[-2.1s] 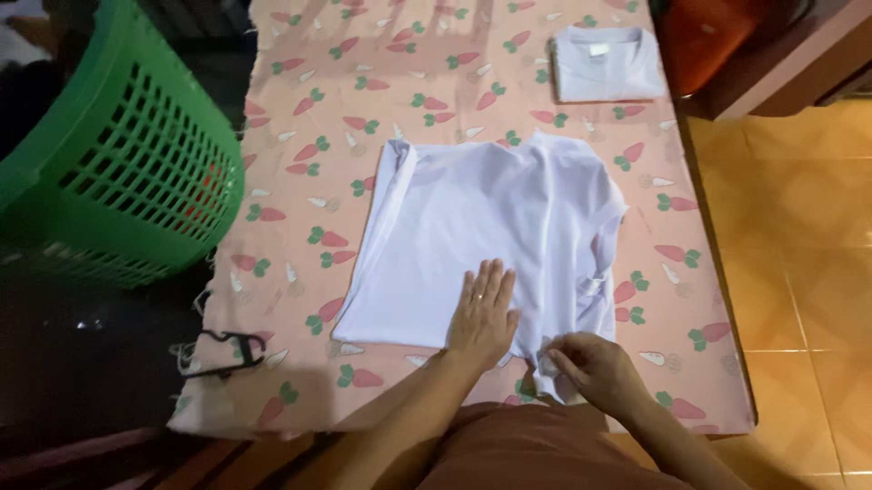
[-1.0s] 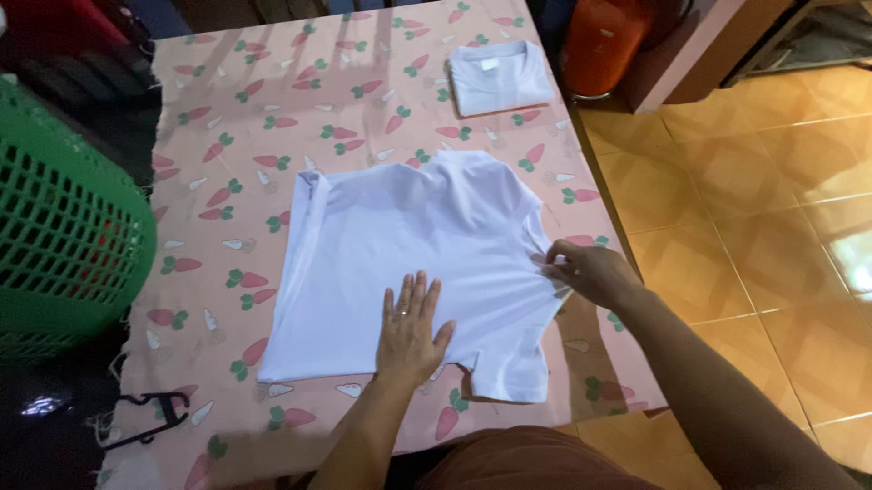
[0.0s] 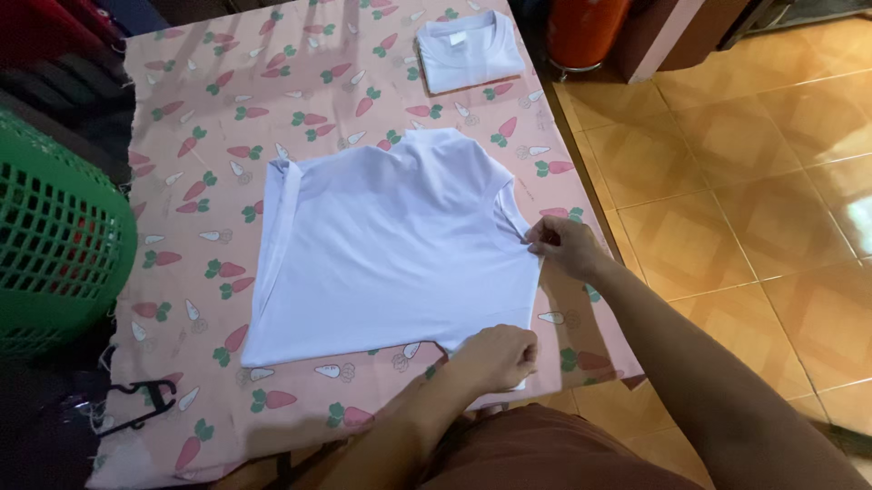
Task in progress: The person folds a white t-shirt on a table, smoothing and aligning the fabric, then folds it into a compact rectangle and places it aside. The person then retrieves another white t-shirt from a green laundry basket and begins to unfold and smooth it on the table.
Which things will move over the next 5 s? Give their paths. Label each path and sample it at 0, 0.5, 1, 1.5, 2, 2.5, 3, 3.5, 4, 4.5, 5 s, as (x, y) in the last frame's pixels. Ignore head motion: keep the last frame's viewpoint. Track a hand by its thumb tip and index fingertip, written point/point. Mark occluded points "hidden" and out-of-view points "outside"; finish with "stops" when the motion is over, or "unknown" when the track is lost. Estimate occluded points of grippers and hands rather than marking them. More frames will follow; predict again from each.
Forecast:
left hand: (530, 368)/(523, 360) (520, 309)/(502, 302) (507, 309)/(501, 306) (510, 304)/(505, 309) (525, 334)/(513, 305) (515, 269)/(505, 247) (538, 258)/(532, 238) (478, 340)/(475, 316) (467, 358)/(466, 346) (461, 362)/(477, 348) (488, 368)/(486, 364)
right hand: (530, 248)/(532, 241) (544, 285)/(550, 271) (522, 316)/(524, 317) (526, 312)/(533, 324) (526, 305)/(539, 315) (528, 304)/(544, 315) (524, 307)/(544, 318) (539, 358)/(522, 337) (485, 383)/(486, 337) (524, 362)/(514, 350) (530, 323)/(535, 318)

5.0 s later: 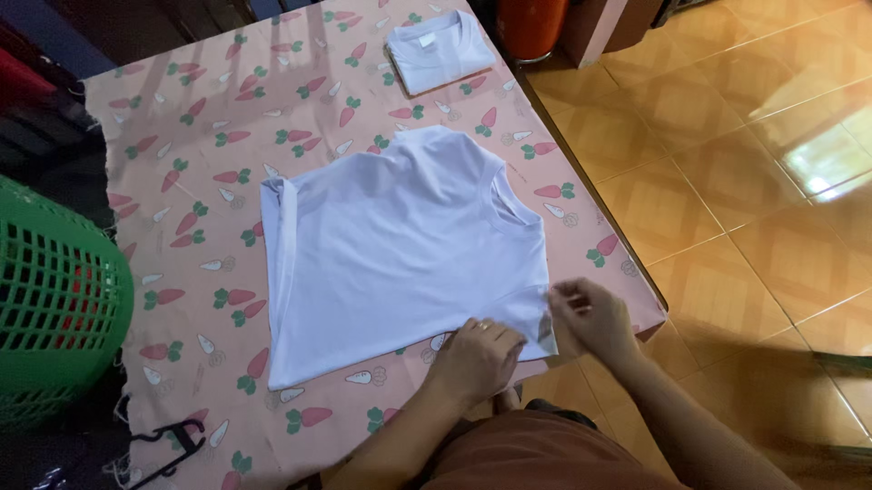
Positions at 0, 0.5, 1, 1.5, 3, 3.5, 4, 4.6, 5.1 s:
left hand: (522, 349)/(517, 345) (550, 367)/(527, 301) (580, 358)/(586, 313) (554, 353)/(568, 331) (324, 309)/(290, 277) (308, 293)/(269, 261) (292, 264)/(255, 239) (267, 213)/(244, 183) (275, 206)/(277, 199)
right hand: (551, 300)/(554, 295) (533, 263)/(551, 269) (540, 262)/(554, 266) (542, 264)/(555, 269) (396, 334)/(388, 289) (394, 337)/(390, 293) (408, 324)/(403, 288) (383, 200)/(377, 184) (406, 153)/(432, 141)

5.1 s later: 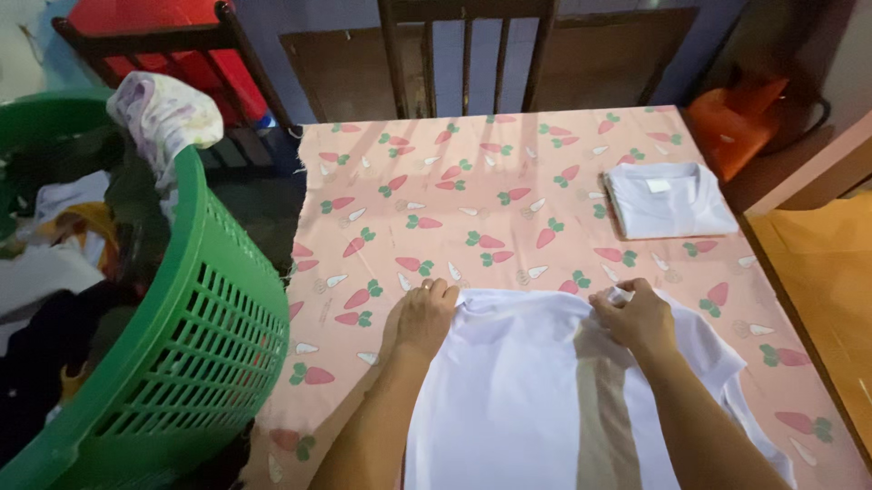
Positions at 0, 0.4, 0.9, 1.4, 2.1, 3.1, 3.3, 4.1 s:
white t-shirt: (579, 408) (581, 412) (577, 415) (580, 407) (589, 404) (597, 405) (596, 406) (595, 439)
left hand: (441, 306)/(447, 300) (432, 293)/(429, 304) (438, 286)/(433, 287) (444, 275)/(447, 267) (437, 304)/(410, 290) (452, 423)/(427, 433) (435, 434)/(422, 453) (422, 488)/outside
right hand: (596, 299)/(623, 291) (631, 295)/(637, 306) (632, 302)/(641, 311) (648, 290)/(661, 293) (526, 360)/(536, 320) (552, 481)/(559, 415) outside/(593, 471) outside

